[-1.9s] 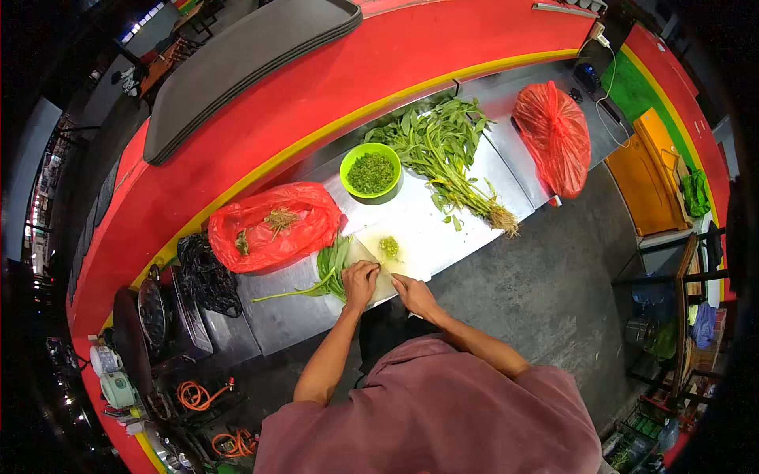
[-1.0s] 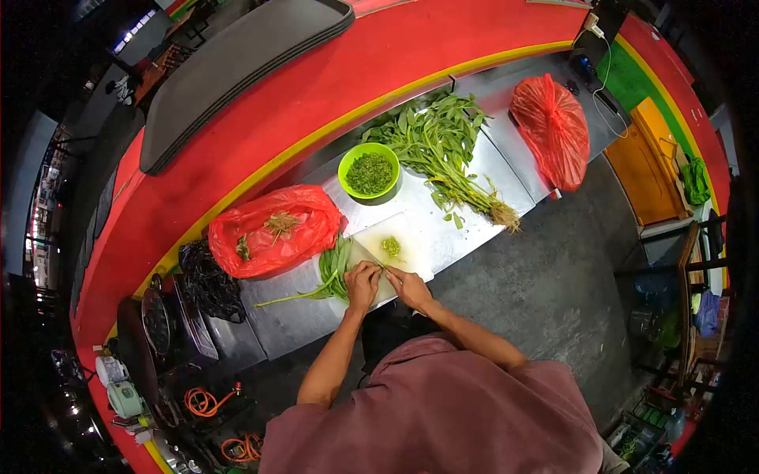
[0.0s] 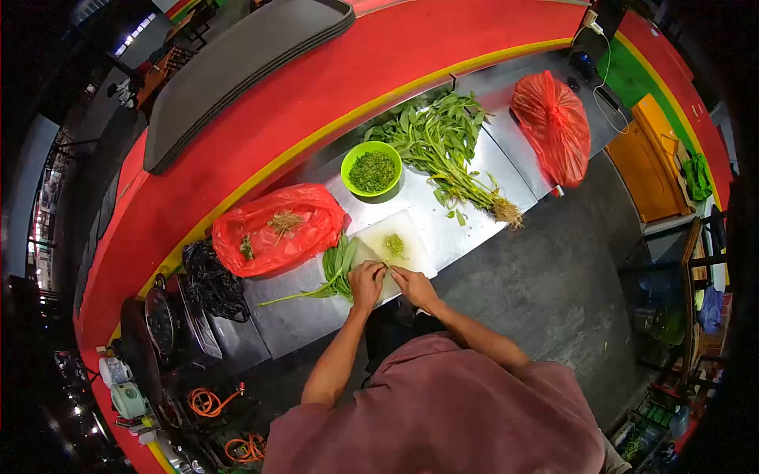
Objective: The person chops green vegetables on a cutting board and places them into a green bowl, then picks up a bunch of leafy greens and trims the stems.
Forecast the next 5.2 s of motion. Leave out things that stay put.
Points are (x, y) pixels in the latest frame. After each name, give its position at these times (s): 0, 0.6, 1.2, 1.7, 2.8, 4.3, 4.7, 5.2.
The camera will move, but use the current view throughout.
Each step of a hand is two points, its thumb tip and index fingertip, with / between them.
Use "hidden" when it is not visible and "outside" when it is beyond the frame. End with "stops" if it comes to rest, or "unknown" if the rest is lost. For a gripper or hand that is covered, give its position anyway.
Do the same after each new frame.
kitchen knife: (378, 258) (381, 260) (369, 254) (385, 248) (394, 265) (381, 257) (394, 248) (390, 265)
right hand: (393, 272)/(392, 265) (395, 273)/(394, 266) (390, 272)/(390, 262) (403, 268)/(400, 256) (414, 285)/(411, 275) (397, 270)/(395, 261) (411, 269)/(409, 259) (410, 283)/(407, 274)

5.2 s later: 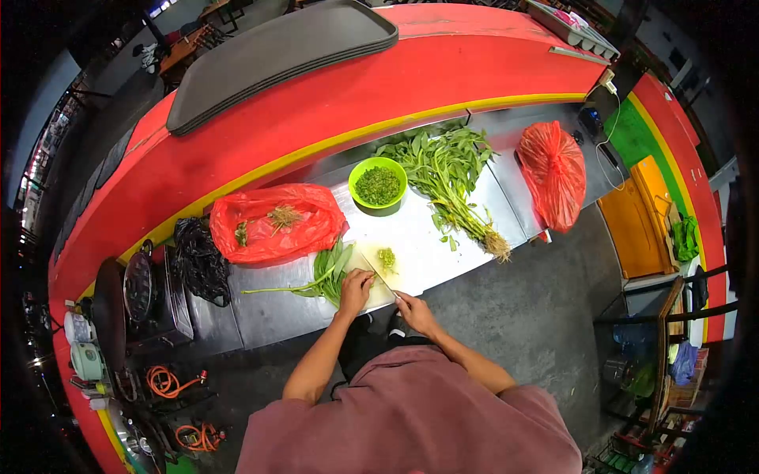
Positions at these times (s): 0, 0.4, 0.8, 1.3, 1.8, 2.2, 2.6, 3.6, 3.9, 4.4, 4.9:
right hand: (396, 297)/(394, 288) (386, 280)/(385, 273) (399, 286)/(398, 279) (397, 290)/(395, 284) (400, 286)/(399, 280) (398, 291)/(397, 285) (397, 292)/(396, 285) (394, 284)/(394, 277) (395, 297)/(395, 291) (390, 296)/(392, 287) (390, 294)/(390, 286)

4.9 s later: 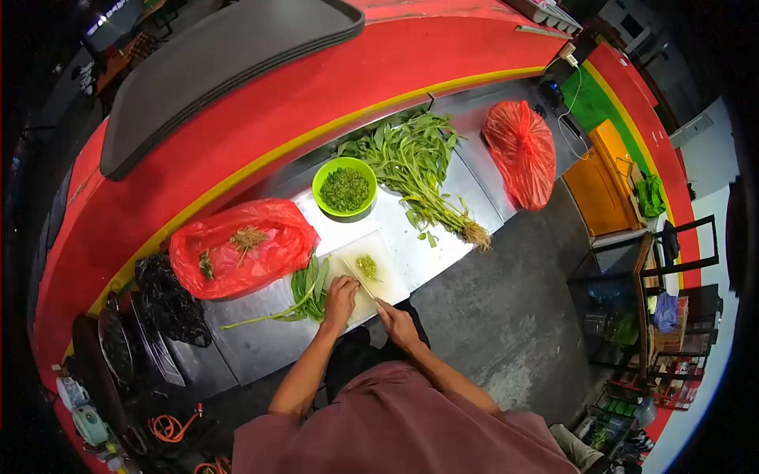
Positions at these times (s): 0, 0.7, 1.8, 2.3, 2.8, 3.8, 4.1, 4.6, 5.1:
kitchen knife: (362, 286) (354, 275) (352, 273) (353, 276) (356, 279) (360, 285) (359, 285) (353, 278) (351, 274)
right hand: (379, 306)/(377, 296) (370, 293)/(368, 284) (365, 289)/(365, 283) (370, 294)/(367, 287) (372, 298)/(371, 290) (376, 309)/(373, 297) (375, 307)/(373, 295) (368, 297)/(366, 285) (364, 290)/(362, 280)

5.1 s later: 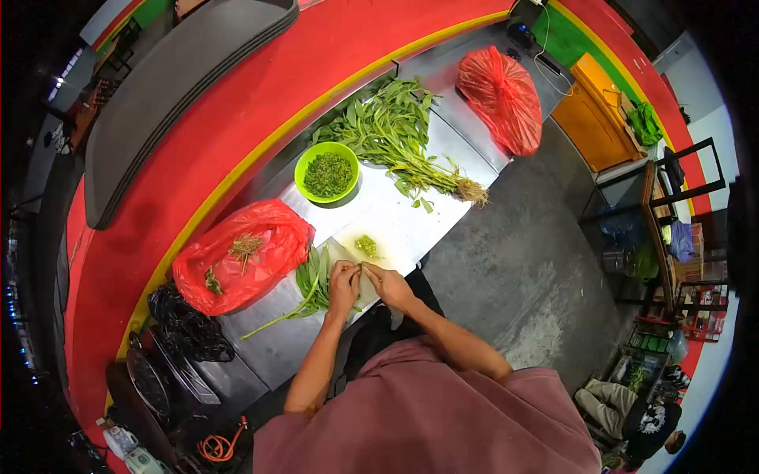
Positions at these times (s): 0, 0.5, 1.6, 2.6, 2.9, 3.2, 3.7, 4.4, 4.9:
kitchen knife: (351, 257) (360, 268) (368, 273) (357, 262) (362, 267) (356, 262) (361, 265) (365, 270) (361, 266)
right hand: (368, 270)/(364, 261) (382, 285)/(378, 274) (386, 290)/(384, 279) (377, 280)/(373, 268) (382, 286)/(378, 276) (377, 282)/(373, 269) (384, 285)/(380, 273) (384, 286)/(381, 278) (381, 283)/(378, 273)

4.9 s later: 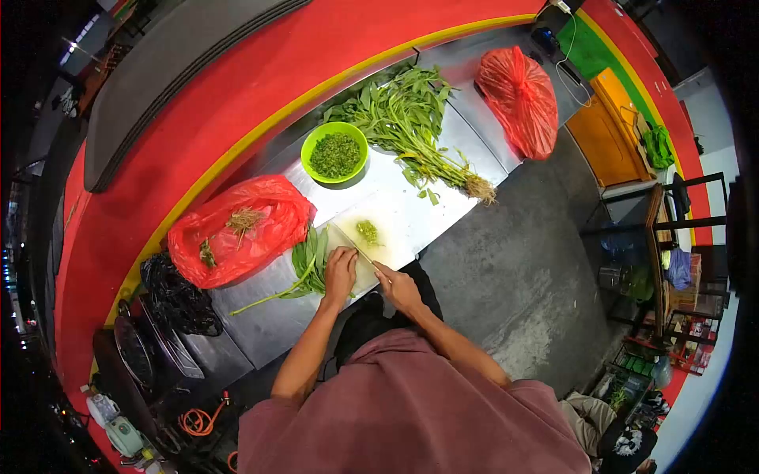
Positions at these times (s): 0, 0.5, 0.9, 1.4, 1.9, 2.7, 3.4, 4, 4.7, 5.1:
kitchen knife: (359, 251) (355, 245) (364, 257) (352, 244) (358, 248) (352, 243) (357, 249) (363, 247) (372, 261) (359, 243)
right hand: (379, 271)/(377, 260) (372, 263)/(370, 253) (382, 273)/(380, 264) (368, 259)/(366, 252) (375, 265)/(373, 256) (367, 259)/(365, 250) (376, 269)/(374, 260) (381, 271)/(381, 257) (395, 290)/(392, 273) (380, 272)/(374, 257)

